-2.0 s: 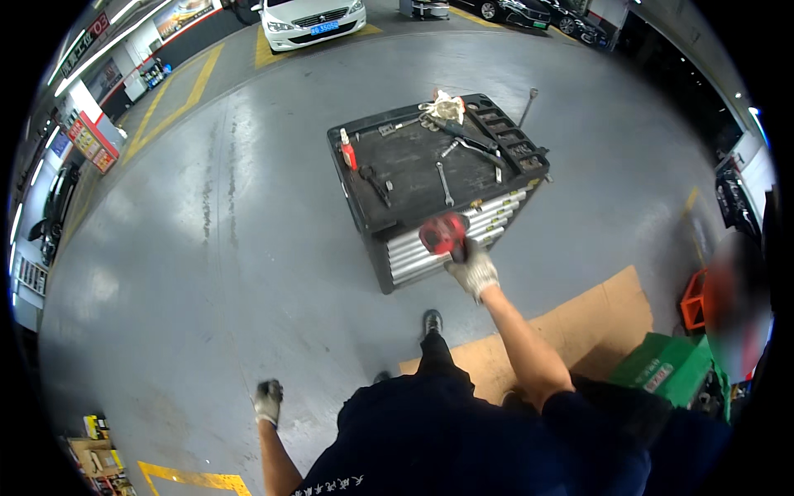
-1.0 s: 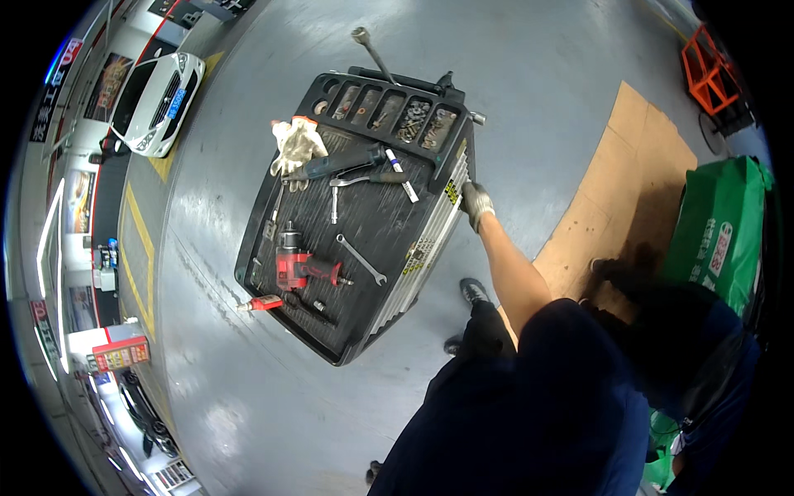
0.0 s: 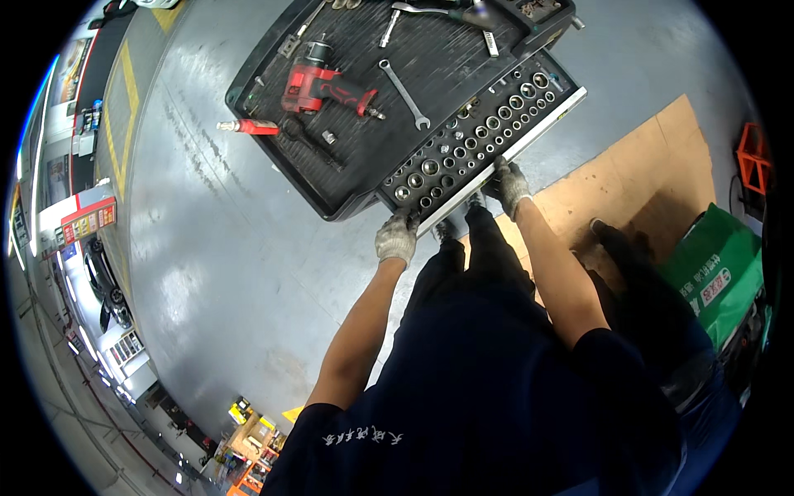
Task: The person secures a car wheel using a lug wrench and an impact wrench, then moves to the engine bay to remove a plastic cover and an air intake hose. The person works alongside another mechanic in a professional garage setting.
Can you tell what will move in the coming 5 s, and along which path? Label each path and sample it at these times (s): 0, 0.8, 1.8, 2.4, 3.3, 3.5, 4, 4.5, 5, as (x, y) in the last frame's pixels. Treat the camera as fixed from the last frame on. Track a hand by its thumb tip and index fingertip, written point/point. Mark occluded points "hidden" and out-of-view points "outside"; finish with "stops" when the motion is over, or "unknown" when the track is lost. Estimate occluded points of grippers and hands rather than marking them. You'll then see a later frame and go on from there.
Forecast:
tool cart socket drawer: (481, 141) (473, 127) (630, 154) stops
left hand: (416, 220)/(403, 214) (406, 243)/(395, 239) (527, 102)/(522, 106) (634, 42)/(625, 41) (696, 82)/(688, 75) (711, 84)/(705, 82) (751, 139)/(749, 137) unknown
right hand: (497, 156)/(497, 159) (473, 145)/(469, 153) (674, 187)/(673, 191) (598, 229)/(591, 230) (735, 218)/(730, 223) (717, 233)/(711, 241) (747, 300)/(743, 309) (735, 344)/(728, 342) (731, 342)/(726, 336)

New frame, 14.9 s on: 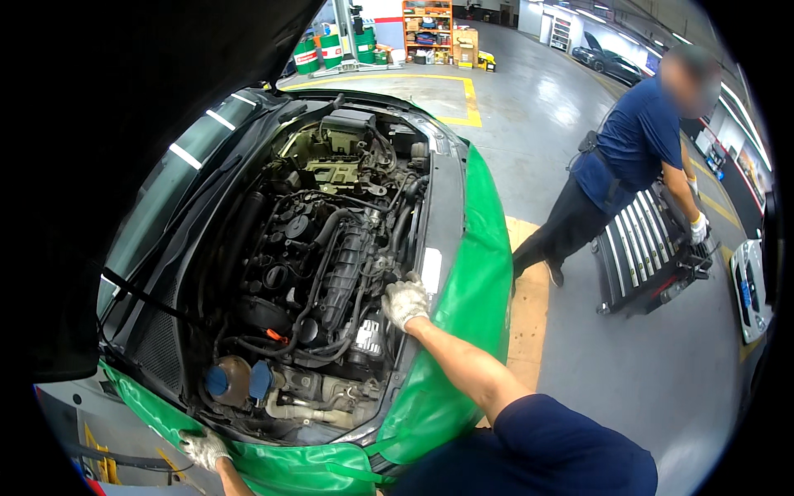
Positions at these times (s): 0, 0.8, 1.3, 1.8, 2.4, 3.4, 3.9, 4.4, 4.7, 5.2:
left hand: (201, 432)/(176, 433) (204, 424)/(183, 431) outside outside outside (427, 453)/(416, 447) (394, 365)/(379, 360) (384, 339)/(373, 344) (387, 347)/(378, 357) (559, 442)/(559, 444)
right hand: (386, 297)/(394, 297) (390, 273)/(398, 259) (365, 267)/(380, 257) (313, 387)/(319, 368) (463, 458)/(466, 446) (589, 440)/(588, 444) (590, 387)/(588, 392) (592, 317)/(595, 326) (520, 232)/(517, 236) (458, 314)/(449, 318)

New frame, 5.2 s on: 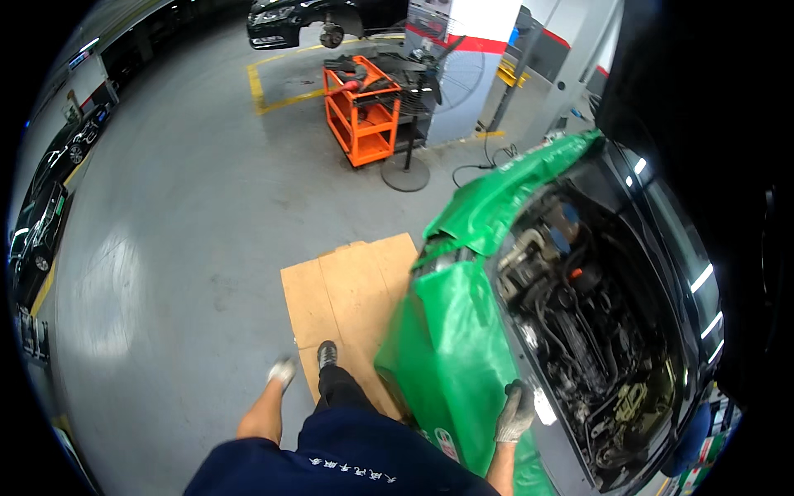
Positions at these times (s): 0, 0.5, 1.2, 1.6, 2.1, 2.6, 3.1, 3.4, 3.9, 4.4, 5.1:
black U-shaped plastic cover: hidden hidden (384, 60) (384, 60) (384, 60) (385, 63) (351, 40) (324, 42) (304, 51) (314, 57) (290, 79)
left hand: (293, 360)/(287, 360) (238, 361)/(239, 369) (213, 274)/(214, 282) (229, 203)/(228, 210) (229, 107)/(228, 112) (237, 104)/(233, 111) (301, 50)/(300, 43) (311, 47)/(319, 43) (292, 52)/(294, 51) (297, 57)/(300, 56) (295, 77)/(298, 77)
right hand: (519, 388)/(517, 383) (372, 302)/(379, 303) (337, 190)/(343, 199) (315, 118)/(321, 123) (345, 81)/(347, 85) (380, 68)/(389, 70) (345, 49)/(347, 51) (321, 54)/(324, 55) (345, 72)/(348, 77) (293, 107)/(292, 116) (236, 157)/(234, 165)

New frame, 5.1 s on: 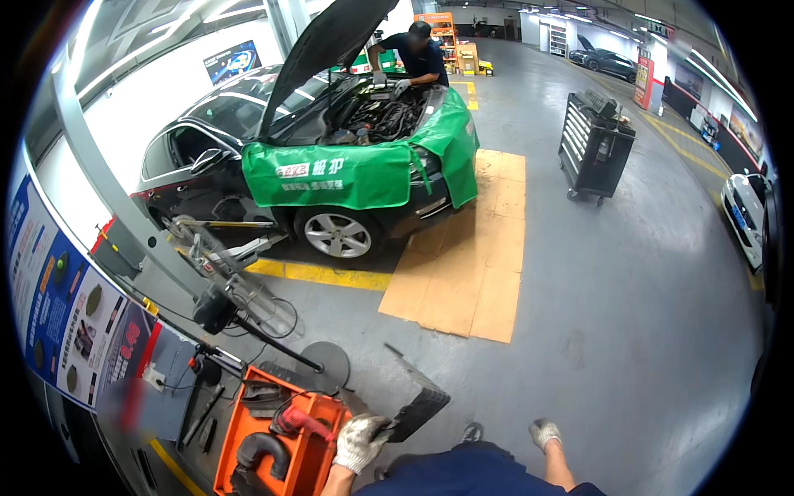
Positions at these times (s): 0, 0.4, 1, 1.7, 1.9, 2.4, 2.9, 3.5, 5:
black U-shaped plastic cover: (412, 399) (481, 300) (516, 171) (506, 108) (493, 98) (458, 84) (445, 84) (441, 90) (439, 82)
left hand: (389, 432)/(386, 424) (462, 323)/(461, 313) (503, 180)/(505, 175) (500, 119)/(500, 115) (487, 112)/(487, 108) (461, 98)/(458, 93) (454, 106)/(441, 98) (449, 112)/(435, 110) (435, 88)/(427, 99)
right hand: (533, 427)/(538, 421) (513, 304)/(517, 295) (524, 197)/(540, 186) (514, 126)/(513, 108) (501, 113)/(496, 95) (467, 94)/(460, 81) (453, 91)/(442, 89) (449, 98)/(435, 94) (447, 84)/(443, 85)

